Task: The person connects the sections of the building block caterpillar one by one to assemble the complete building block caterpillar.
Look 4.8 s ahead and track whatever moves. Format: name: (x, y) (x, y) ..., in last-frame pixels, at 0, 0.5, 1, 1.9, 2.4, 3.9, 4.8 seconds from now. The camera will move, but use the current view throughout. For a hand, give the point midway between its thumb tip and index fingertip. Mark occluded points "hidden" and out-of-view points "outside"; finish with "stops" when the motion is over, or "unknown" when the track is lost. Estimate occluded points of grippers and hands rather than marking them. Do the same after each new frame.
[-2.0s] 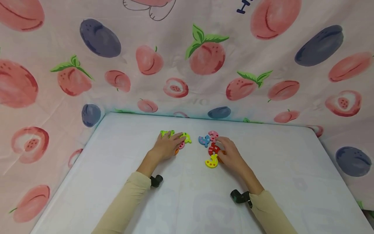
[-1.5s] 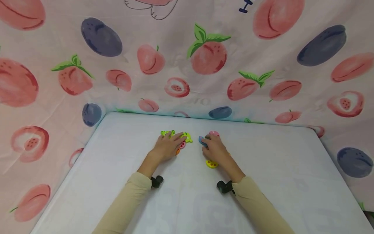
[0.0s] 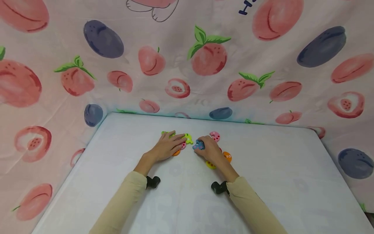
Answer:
left hand: (185, 142) (186, 143) (186, 143) (186, 143) (186, 143) (196, 146) (194, 146)
right hand: (196, 145) (195, 143) (193, 142) (192, 142) (193, 144) (218, 137) (214, 164)

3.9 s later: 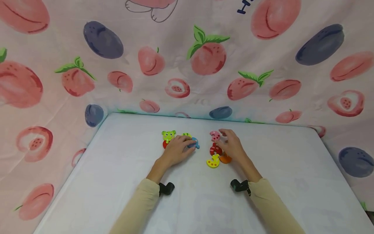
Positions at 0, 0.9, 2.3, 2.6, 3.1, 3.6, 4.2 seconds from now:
yellow caterpillar block: (213, 162) (213, 162) (201, 147) stops
right hand: (218, 136) (214, 163) (201, 147) (200, 147) (199, 148) (207, 147) (214, 152)

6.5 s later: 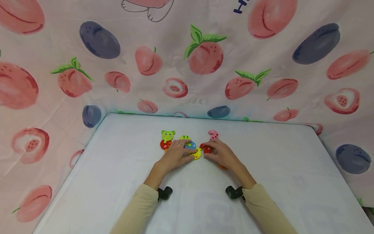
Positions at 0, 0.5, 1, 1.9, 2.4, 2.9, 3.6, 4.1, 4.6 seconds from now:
pink caterpillar block: (213, 135) (213, 135) (213, 135) (213, 136) (214, 135) (213, 135) (214, 136) (211, 141) (210, 143)
left hand: (196, 154) (196, 154) (197, 154) (198, 152) (200, 150) (202, 149) stops
right hand: (205, 150) (201, 150) (201, 151) (213, 138) (216, 136) (214, 134) (213, 136) (210, 142) (209, 143)

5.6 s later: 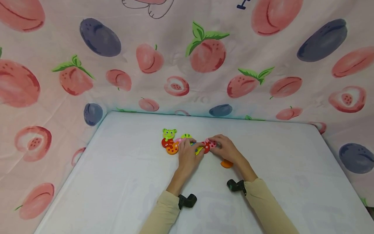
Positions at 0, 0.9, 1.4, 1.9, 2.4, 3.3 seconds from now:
orange caterpillar tail block: (227, 163) (228, 161) (225, 158) (218, 150) stops
left hand: (205, 147) (205, 147) (205, 147) (205, 147) (205, 147) (179, 143)
right hand: (210, 144) (226, 159) (223, 157) (217, 149) stops

